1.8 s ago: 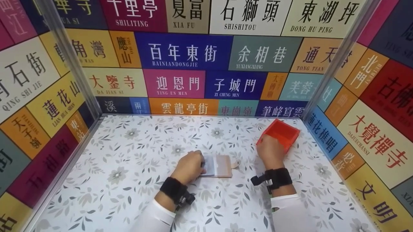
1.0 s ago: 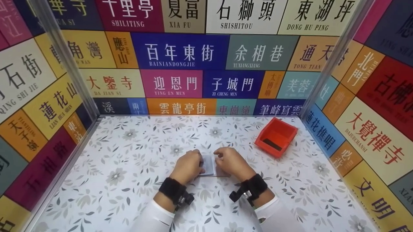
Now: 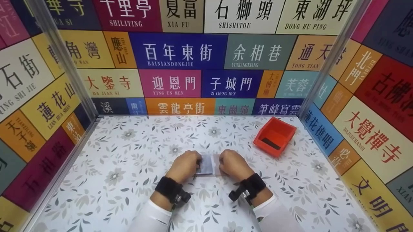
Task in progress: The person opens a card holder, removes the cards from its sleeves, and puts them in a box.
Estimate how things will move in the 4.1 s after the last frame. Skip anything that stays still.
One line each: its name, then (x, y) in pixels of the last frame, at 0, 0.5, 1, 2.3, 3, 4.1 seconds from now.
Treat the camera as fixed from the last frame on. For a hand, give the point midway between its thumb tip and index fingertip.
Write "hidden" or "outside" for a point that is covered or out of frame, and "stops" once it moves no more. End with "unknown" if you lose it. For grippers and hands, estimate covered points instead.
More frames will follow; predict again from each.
right hand: (227, 163) (226, 163) (216, 154) (226, 155) (225, 159) (219, 159)

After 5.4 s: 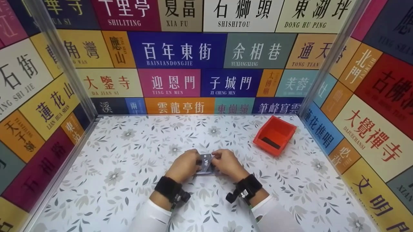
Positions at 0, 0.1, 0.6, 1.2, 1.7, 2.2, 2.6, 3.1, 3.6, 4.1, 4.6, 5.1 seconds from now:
black VIP card: (205, 163) (205, 163) (206, 163) (207, 162) (208, 162) (221, 156) (234, 143) (266, 134) (267, 139) (266, 140) (266, 138) (271, 141)
right hand: (217, 153) (216, 154) (216, 155) (215, 155) (215, 157) (229, 150) (241, 136) (271, 129) (274, 136) (271, 141) (270, 141) (242, 136)

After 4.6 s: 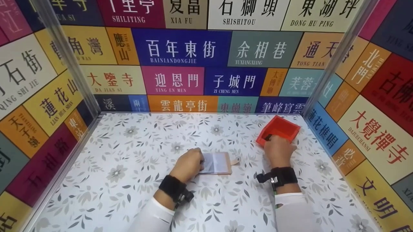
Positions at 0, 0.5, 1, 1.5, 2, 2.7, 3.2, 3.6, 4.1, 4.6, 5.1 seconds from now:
right hand: (273, 140) (245, 135) (220, 155) (222, 160) (221, 160) (221, 155) (215, 160) (221, 153) (228, 152) (223, 155) (219, 158)

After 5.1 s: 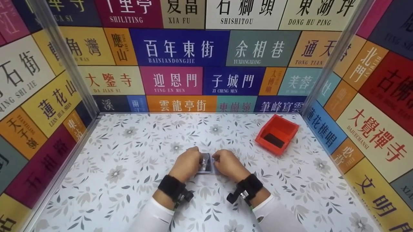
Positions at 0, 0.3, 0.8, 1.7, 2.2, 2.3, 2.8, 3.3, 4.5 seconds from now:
black VIP card: (204, 162) (204, 162) (205, 162) (207, 160) (209, 160) (211, 159) (223, 152) (249, 138) (268, 137)
right hand: (218, 157) (218, 158) (217, 158) (216, 154) (215, 155) (216, 154) (230, 146) (257, 132) (276, 134)

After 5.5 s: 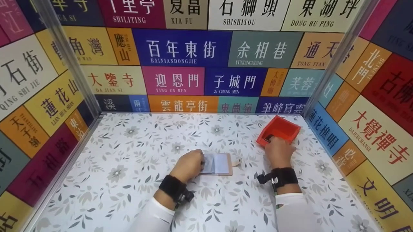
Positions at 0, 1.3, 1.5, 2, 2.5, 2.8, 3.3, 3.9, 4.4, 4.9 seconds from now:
right hand: (274, 141) (252, 135) (233, 142) (225, 157) (225, 158) (226, 158) (226, 156) (214, 159) (216, 162) (226, 155)

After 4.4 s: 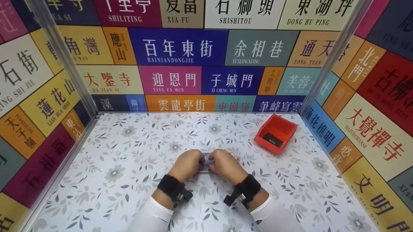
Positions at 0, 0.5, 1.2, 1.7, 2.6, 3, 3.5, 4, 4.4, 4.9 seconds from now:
right hand: (214, 161) (223, 154) (229, 157) (223, 158) (220, 155) (219, 150) (216, 151) stops

